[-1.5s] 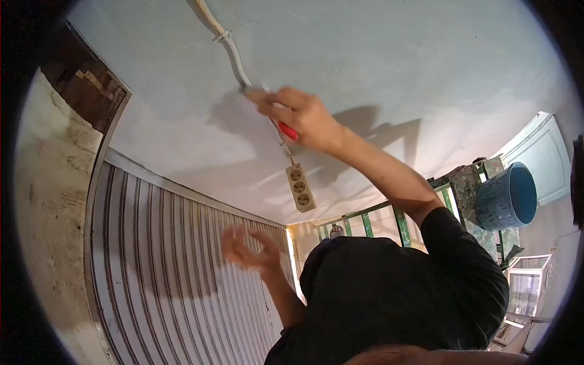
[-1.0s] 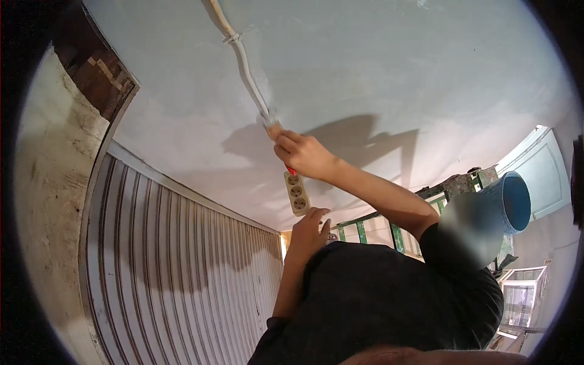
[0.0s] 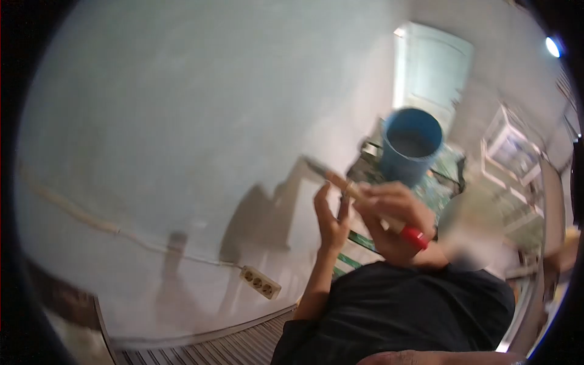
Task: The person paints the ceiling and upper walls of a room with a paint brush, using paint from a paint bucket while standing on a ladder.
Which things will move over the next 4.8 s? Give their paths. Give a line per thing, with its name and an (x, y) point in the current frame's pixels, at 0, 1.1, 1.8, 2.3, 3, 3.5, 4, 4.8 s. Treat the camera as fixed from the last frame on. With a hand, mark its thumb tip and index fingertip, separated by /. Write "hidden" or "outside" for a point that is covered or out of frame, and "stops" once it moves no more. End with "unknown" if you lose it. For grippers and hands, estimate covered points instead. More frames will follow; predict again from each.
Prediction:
wooden paint brush with red-tipped handle: (356, 193) (415, 106) (420, 125) (420, 122) (420, 113) (422, 116) (422, 121) (408, 59)
left hand: (347, 202)/(330, 187) (378, 205)/(373, 198) (379, 201)/(374, 198) (385, 208)/(374, 198) (387, 204)/(376, 198) (386, 204)/(376, 197) (386, 205)/(376, 197) (380, 209)/(375, 197)
right hand: (358, 210)/(372, 202) (414, 116)/(421, 113) (415, 133)/(424, 117) (416, 134)/(428, 123) (415, 124)/(423, 117) (425, 105)/(432, 99) (415, 130)/(423, 116) (428, 47)/(420, 49)

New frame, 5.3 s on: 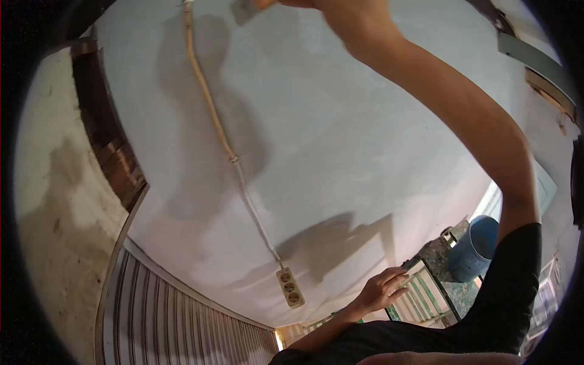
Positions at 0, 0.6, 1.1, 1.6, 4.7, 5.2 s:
wooden paint brush with red-tipped handle: (260, 5) (173, 28) (177, 13) hidden (194, 144) (192, 55)
left hand: (407, 290)/(407, 276) (351, 305)/(347, 300) (353, 306)/(349, 302) (348, 309)/(344, 303) stops
right hand: outside (183, 24)/(182, 21) (186, 11)/(185, 9) (179, 1)/outside (200, 136)/(203, 130) (190, 63)/(189, 59)

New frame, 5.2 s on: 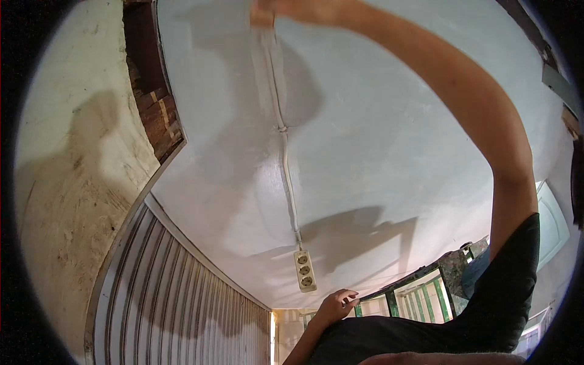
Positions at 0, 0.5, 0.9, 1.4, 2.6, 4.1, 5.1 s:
wooden paint brush with red-tipped handle: (262, 16) (261, 62) (262, 102) (279, 180) (315, 248) (308, 235) (308, 242)

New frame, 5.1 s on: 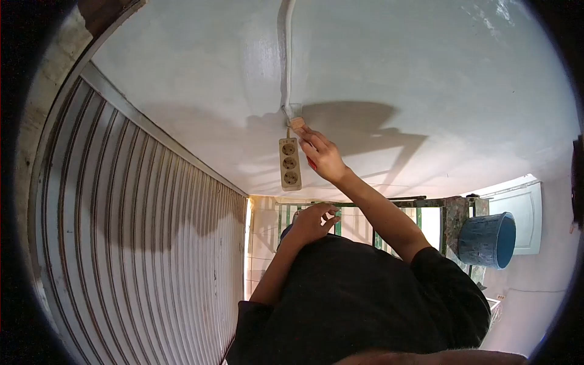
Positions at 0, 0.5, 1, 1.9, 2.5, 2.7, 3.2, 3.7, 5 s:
wooden paint brush with red-tipped handle: (300, 130) (303, 113) (357, 138) (350, 173) (336, 170) (332, 169) (306, 140) (325, 154) (321, 142)
left hand: (338, 219)/(335, 211) (338, 220)/(336, 211) (317, 221)/(315, 214) (326, 208)/(324, 205) (346, 180)/(345, 180) (337, 176)/(334, 177) (330, 180)/(324, 172) (303, 179)/(297, 172) (305, 187)/(298, 182)
right hand: (308, 150)/(303, 143) (309, 138)/(304, 128) (356, 140)/(359, 137) (369, 173)/(362, 175) (353, 177)/(346, 176) (341, 179)/(333, 181) (313, 146)/(309, 156) (332, 157)/(326, 166) (326, 150)/(322, 147)

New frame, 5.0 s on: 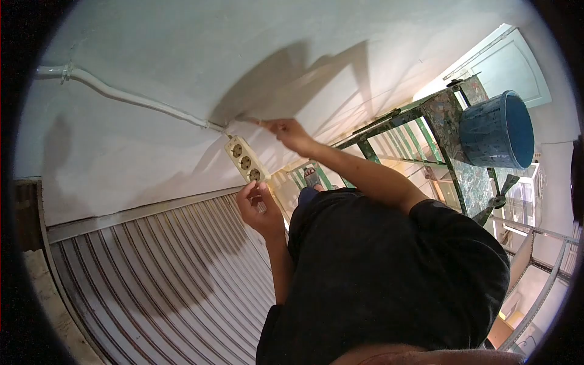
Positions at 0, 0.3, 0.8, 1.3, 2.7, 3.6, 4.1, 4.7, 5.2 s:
wooden paint brush with red-tipped handle: (259, 122) (324, 86) (302, 100) (344, 86) (357, 86) (315, 100) (350, 78) (314, 104) (319, 98)
left hand: (262, 185)/(254, 183) (262, 179)/(254, 177) (264, 177)/(256, 175) (271, 171)/(262, 169) (281, 163)/(274, 159) (294, 154)/(286, 149) (291, 153)/(285, 149) (315, 134)/(309, 128) (314, 127)/(307, 122)
right hand: (268, 127)/(265, 125) (328, 94)/(325, 92) (300, 111)/(302, 105) (341, 93)/(346, 88) (355, 95)/(357, 92) (323, 109)/(323, 99) (345, 89)/(350, 80) (317, 114)/(313, 105) (324, 105)/(324, 100)

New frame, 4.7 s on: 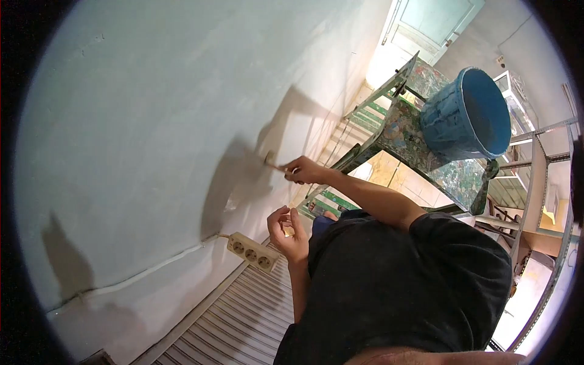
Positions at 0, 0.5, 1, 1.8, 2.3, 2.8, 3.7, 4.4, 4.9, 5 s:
wooden paint brush with red-tipped handle: (279, 168) (281, 158) (299, 129) (273, 197) (316, 231) (547, 160) hidden (503, 105) (506, 120) (507, 110)
left hand: (293, 211)/(286, 208) (289, 205)/(281, 203) (291, 218)/(284, 215) (309, 240)/(306, 238) (334, 220)/(330, 223) (395, 195)/(392, 190) (418, 179)/(418, 167) stops
right hand: (287, 177)/(280, 169) (289, 163)/(287, 157) (299, 138)/(301, 130) (289, 195)/(286, 192) (349, 237)/(336, 219) (558, 178)/(560, 165) (496, 111)/(503, 112) (514, 121)/(516, 109) (512, 116)/(521, 117) (513, 118)/(523, 122)

